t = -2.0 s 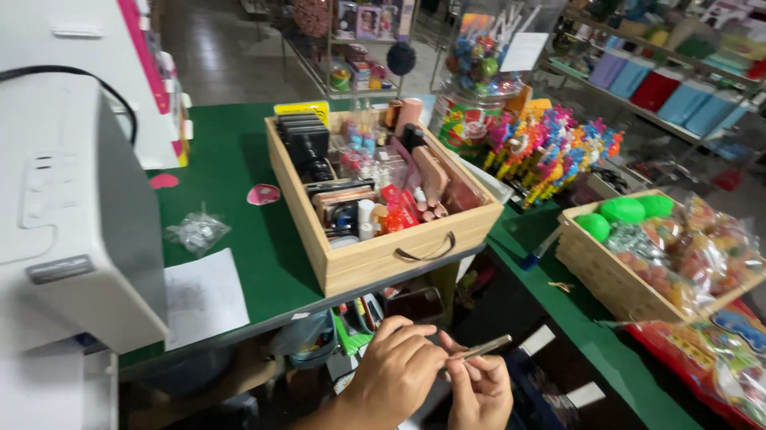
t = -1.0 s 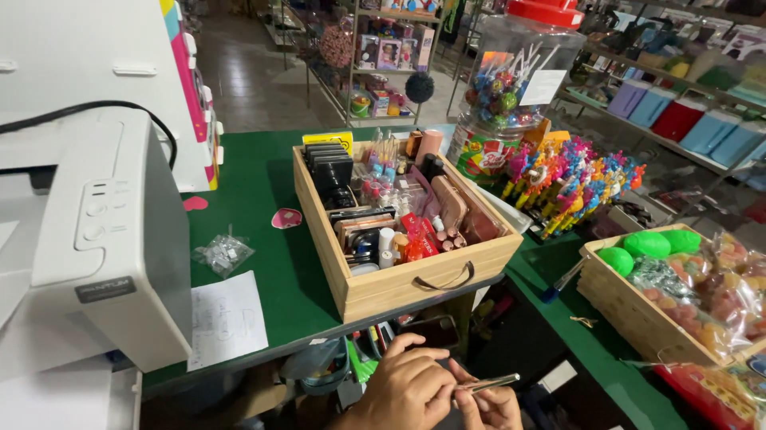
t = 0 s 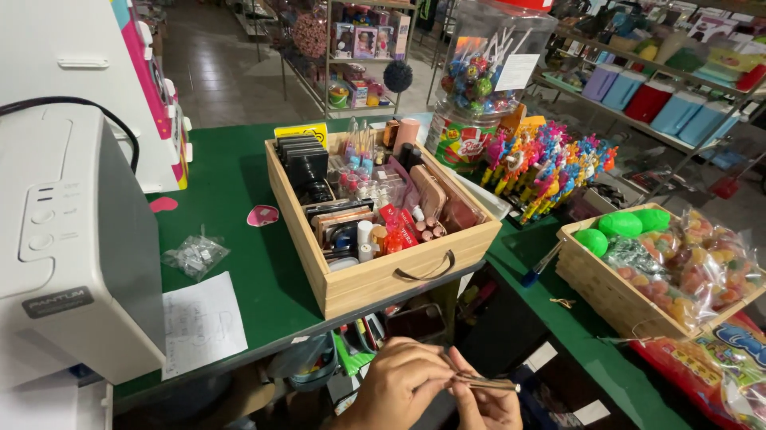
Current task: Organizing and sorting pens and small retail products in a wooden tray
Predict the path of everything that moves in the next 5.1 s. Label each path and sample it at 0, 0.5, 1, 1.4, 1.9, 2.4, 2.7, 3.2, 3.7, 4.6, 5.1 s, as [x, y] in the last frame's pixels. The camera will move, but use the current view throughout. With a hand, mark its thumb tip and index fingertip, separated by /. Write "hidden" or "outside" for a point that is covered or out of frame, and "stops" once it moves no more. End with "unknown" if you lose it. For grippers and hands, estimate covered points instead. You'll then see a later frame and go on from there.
slim silver makeup brush: [487, 383] [485, 394] [480, 398] [484, 375] [485, 359] [487, 377] [485, 369] [484, 365] [482, 384] [492, 379] [487, 381]
left hand: [453, 374]/[453, 373] [447, 378]/[442, 390] [439, 375]/[438, 386] [434, 376]/[434, 382] [445, 376]/[443, 374] [445, 382]/[440, 383] [441, 376]/[437, 384] [441, 372]/[443, 375] [438, 378]/[438, 384] [444, 377]/[446, 379] [431, 373]/[433, 385]
right hand: [455, 380]/[463, 380] [453, 390]/[464, 402] [448, 394]/[459, 402] [454, 383]/[456, 380] [461, 376]/[462, 369] [456, 382]/[461, 381] [458, 384]/[469, 383] [456, 379]/[463, 376] [453, 385]/[453, 379] [462, 389]/[465, 374] [461, 393]/[462, 379]

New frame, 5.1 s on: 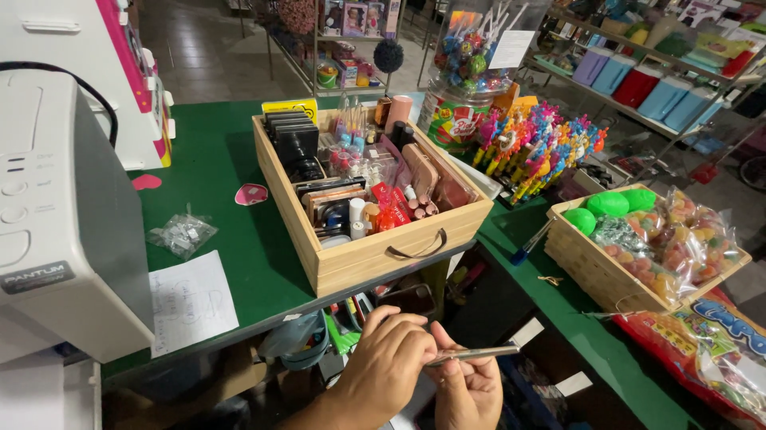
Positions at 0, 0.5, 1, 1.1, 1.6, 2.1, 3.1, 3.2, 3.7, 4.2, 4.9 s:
slim silver makeup brush: [476, 354] [483, 367] [482, 377] [481, 382] [481, 375] [482, 382] [478, 373] [478, 369] [475, 366] [481, 377] [492, 387]
left hand: [423, 346]/[425, 358] [436, 353]/[438, 363] [435, 350]/[433, 361] [432, 352]/[430, 363] [432, 365]/[441, 357] [440, 365]/[439, 371] [432, 357]/[425, 362] [434, 361]/[428, 362] [422, 343]/[432, 346] [443, 369]/[442, 370] [440, 379]/[446, 378]
right hand: [450, 366]/[451, 353] [448, 369]/[455, 366] [446, 377]/[452, 370] [445, 380]/[455, 367] [452, 379]/[455, 369] [437, 384]/[461, 354] [440, 371]/[444, 356] [441, 373]/[445, 356] [445, 369]/[444, 352] [441, 377]/[447, 366] [448, 384]/[457, 367]

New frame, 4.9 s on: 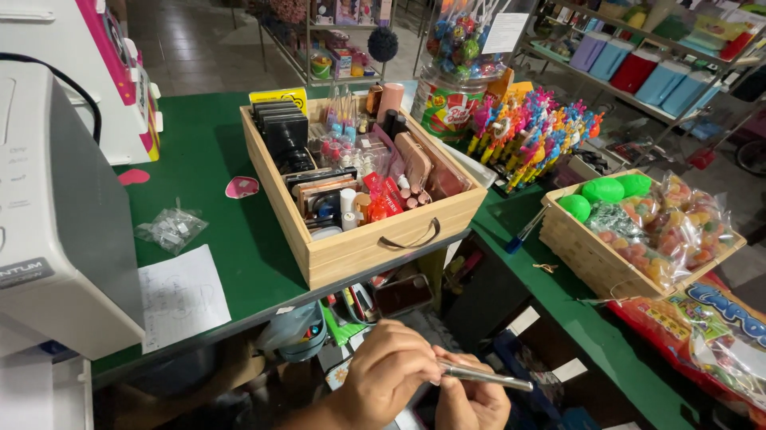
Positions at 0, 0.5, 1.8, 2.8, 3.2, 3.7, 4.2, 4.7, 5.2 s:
slim silver makeup brush: [486, 376] [480, 388] [470, 406] [479, 375] [484, 364] [482, 365] [481, 363] [472, 355] [470, 347]
left hand: [432, 369]/[439, 368] [431, 368]/[436, 369] [423, 391]/[426, 380] [427, 360]/[429, 362] [429, 364]/[428, 369] [440, 372]/[433, 354] [432, 360]/[433, 363] [426, 348]/[420, 357] [422, 339]/[418, 339]
right hand: [443, 373]/[452, 356] [439, 377]/[449, 362] [436, 386]/[443, 383] [440, 364]/[449, 356] [444, 355]/[454, 347] [445, 360]/[453, 351] [446, 363]/[458, 360] [439, 359]/[451, 357] [443, 357]/[453, 353]

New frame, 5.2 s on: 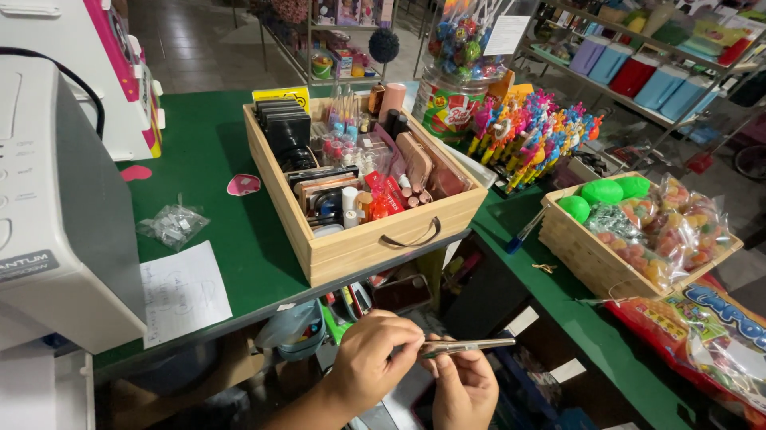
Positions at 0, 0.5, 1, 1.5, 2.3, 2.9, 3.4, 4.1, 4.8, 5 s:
slim silver makeup brush: [469, 345] [485, 351] [480, 350] [497, 343] [547, 246] stops
left hand: [422, 336]/[418, 336] [318, 332]/[314, 328] [277, 325]/[279, 324] [286, 322]/[286, 317] [274, 321]/[275, 317] [366, 391]/[368, 387] [360, 394]/[356, 389] [329, 378]/[324, 364] [267, 379]/[279, 395] [269, 375]/[279, 394]
right hand: [442, 356]/[452, 351] [459, 358]/[464, 354] [456, 356]/[458, 347] [472, 353]/[473, 343] [527, 271]/[543, 258] [369, 392]/[373, 357] [365, 395]/[364, 390] [341, 360]/[337, 365] [289, 314]/[296, 318] [286, 314]/[294, 319]

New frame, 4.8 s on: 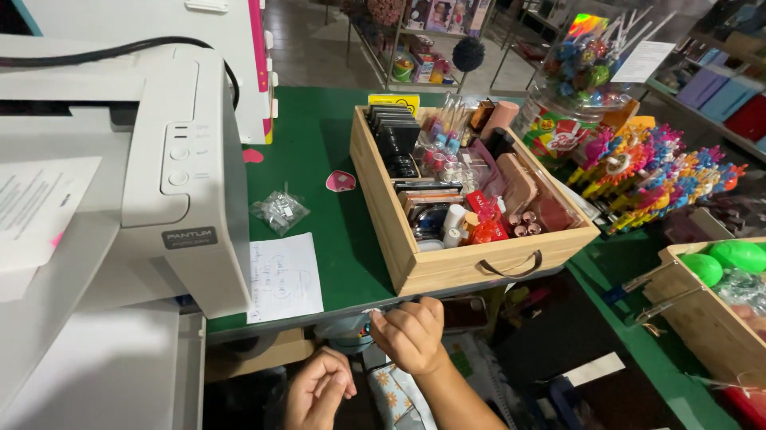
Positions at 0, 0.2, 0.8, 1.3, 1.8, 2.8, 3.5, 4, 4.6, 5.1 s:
left hand: [342, 373]/[349, 390] [345, 370]/[349, 390] [363, 363]/[366, 369] [362, 374]/[366, 368] [360, 344]/[369, 342] [384, 391]/[346, 368] [387, 381]/[340, 369] [359, 356]/[361, 351] [354, 354]/[353, 350] [416, 408]/[422, 401]
right hand: [372, 314]/[379, 321] [370, 315]/[378, 321] [397, 339]/[397, 315] [384, 327]/[382, 311] [385, 328]/[374, 311] [388, 387]/[387, 382] [391, 374]/[392, 382] [385, 316]/[383, 319] [384, 306]/[393, 313] outside

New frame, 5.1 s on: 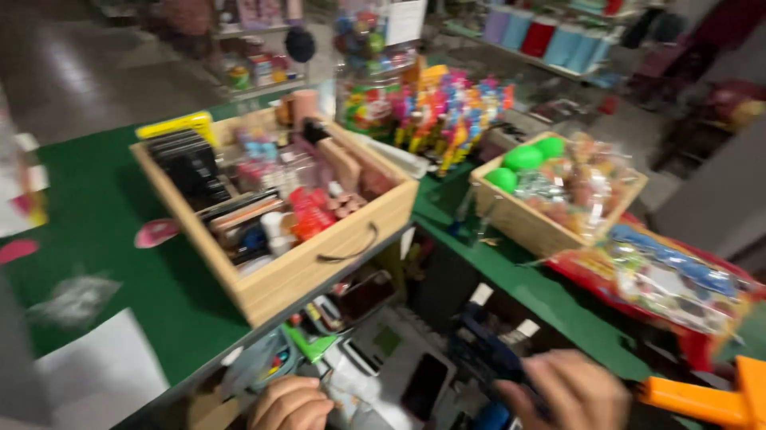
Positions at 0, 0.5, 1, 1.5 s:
orange price label gun: [716, 400] outside [562, 358] [442, 334]
left hand: [324, 413]/[332, 402] [375, 372]/[386, 377] [479, 424]/[533, 386] [421, 394]/[424, 340]
right hand: [499, 378]/[530, 364] outside [537, 333]/[536, 330] [466, 388]/[449, 368]

